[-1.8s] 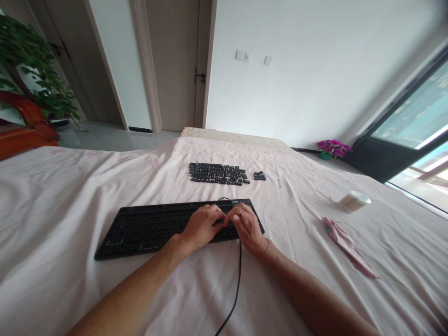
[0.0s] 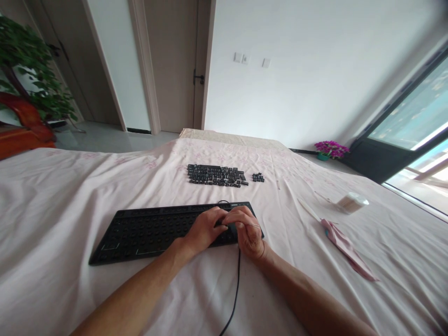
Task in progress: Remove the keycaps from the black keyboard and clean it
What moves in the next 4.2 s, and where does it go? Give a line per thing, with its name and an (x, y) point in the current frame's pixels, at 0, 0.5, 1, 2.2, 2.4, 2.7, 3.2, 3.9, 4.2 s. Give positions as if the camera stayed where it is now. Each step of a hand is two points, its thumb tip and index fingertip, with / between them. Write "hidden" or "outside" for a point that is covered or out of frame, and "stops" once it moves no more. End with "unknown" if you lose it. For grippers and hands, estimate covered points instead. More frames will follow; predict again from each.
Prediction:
wire keycap puller: hidden (228, 208) (245, 202) (259, 189) (261, 187) (251, 196) hidden hidden hidden
black keycap: hidden (224, 205) (241, 202) (260, 185) stops
left hand: (228, 226)/(230, 223) (221, 220)/(223, 202) (221, 220)/(227, 208) (223, 221)/(231, 221) (222, 219)/(229, 219) (220, 220)/(228, 220) (220, 224)/(225, 227) stops
right hand: (240, 220)/(228, 225) (227, 216)/(226, 217) (245, 201)/(244, 201) (271, 177)/(265, 183) (265, 180)/(254, 190) (241, 202)/(236, 201) (229, 221)/(222, 228) (228, 224)/(222, 235) (221, 236)/(216, 243)

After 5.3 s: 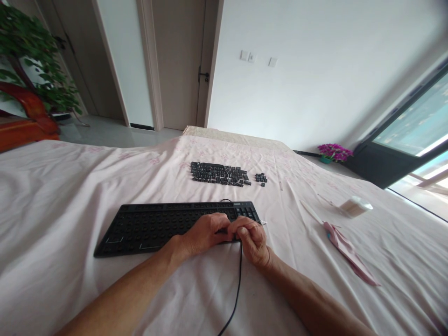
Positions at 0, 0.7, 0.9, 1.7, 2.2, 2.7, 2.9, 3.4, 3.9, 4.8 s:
wire keycap puller: (258, 225) (266, 215) (242, 221) (232, 225) (232, 223) (234, 223) (245, 207) hidden hidden (257, 190)
black keycap: hidden hidden hidden (228, 222) (228, 221) (230, 221) (242, 207) (264, 190) (261, 187) (261, 187)
left hand: (233, 237)/(227, 239) (233, 237)/(230, 236) (230, 241)/(231, 237) (227, 224)/(230, 212) (227, 223)/(228, 203) (228, 224)/(229, 205) (226, 225)/(232, 210) (227, 226)/(234, 220) stops
right hand: (241, 228)/(233, 237) (256, 216)/(247, 216) (246, 218)/(239, 215) (233, 224)/(225, 218) (232, 223)/(227, 217) (232, 223)/(229, 222) (245, 210)/(243, 208) (268, 190)/(267, 190) (264, 187)/(264, 185) (252, 188)/(242, 193)

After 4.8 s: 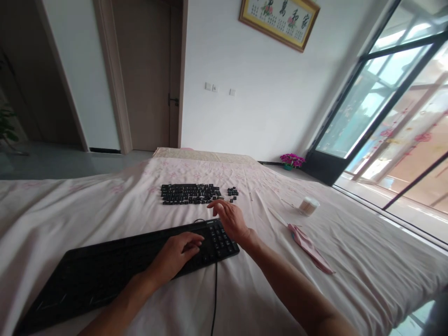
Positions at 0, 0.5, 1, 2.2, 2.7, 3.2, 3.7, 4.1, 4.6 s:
wire keycap puller: (223, 204) (222, 222) hidden hidden (206, 233) (212, 227) hidden hidden hidden
black keycap: hidden hidden hidden hidden (201, 227) (204, 223) (238, 201) stops
left hand: (198, 248)/(205, 240) (197, 248)/(204, 242) (199, 248)/(205, 244) (207, 251)/(204, 254) (201, 243)/(202, 224) (201, 236)/(201, 223) (201, 241)/(206, 236) stops
right hand: (218, 203)/(210, 210) (214, 227)/(207, 240) (205, 245)/(199, 261) (214, 239)/(203, 251) (206, 233)/(200, 233) (211, 229)/(210, 229) (241, 200)/(240, 200) stops

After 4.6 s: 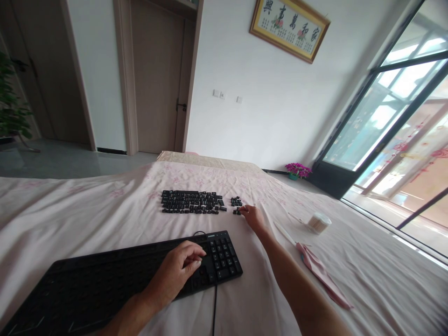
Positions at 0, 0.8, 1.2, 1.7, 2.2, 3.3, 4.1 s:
wire keycap puller: hidden (229, 233) hidden hidden hidden (212, 249) hidden
black keycap: hidden hidden hidden hidden hidden (207, 251) (226, 229)
left hand: (199, 261)/(205, 258) (198, 267)/(205, 261) (199, 271)/(207, 268) (203, 277)/(210, 274) (211, 280)/(213, 279) (205, 262)/(208, 247) (202, 259)/(206, 241)
right hand: (241, 211)/(240, 211) (217, 238)/(213, 248) (211, 260)/(209, 272) (204, 280)/(204, 288) (210, 268)/(209, 286) (210, 248)/(202, 246) (229, 228)/(227, 229)

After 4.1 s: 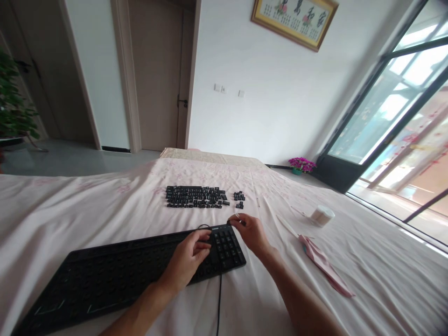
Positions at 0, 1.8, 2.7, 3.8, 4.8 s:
black keycap: (229, 222) (246, 207) stops
left hand: (207, 250)/(210, 234) (210, 253)/(217, 251) (186, 234)/(191, 230) (206, 233)/(213, 233) (208, 234)/(212, 236)

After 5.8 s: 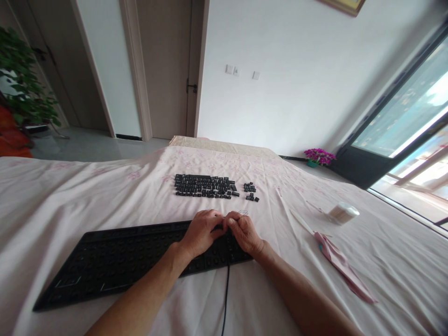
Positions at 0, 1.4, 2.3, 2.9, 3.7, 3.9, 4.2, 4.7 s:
wire keycap puller: hidden (237, 229) (230, 217) (242, 209) (258, 198) (252, 197) (238, 210) hidden
black keycap: hidden (217, 220) (230, 211) (268, 192) stops
left hand: (224, 231)/(225, 231) (220, 224)/(223, 214) (220, 220)/(219, 202) (220, 225)/(228, 219) (220, 224)/(228, 223) (220, 224)/(227, 223) (220, 224)/(227, 223) (223, 223)/(225, 226)
right hand: (228, 218)/(225, 230) (231, 222)/(222, 217) (232, 210)/(231, 209) (271, 192)/(268, 192) (259, 185)/(250, 193) (245, 199)/(239, 199) (236, 212)/(231, 212) (226, 223)/(221, 226)

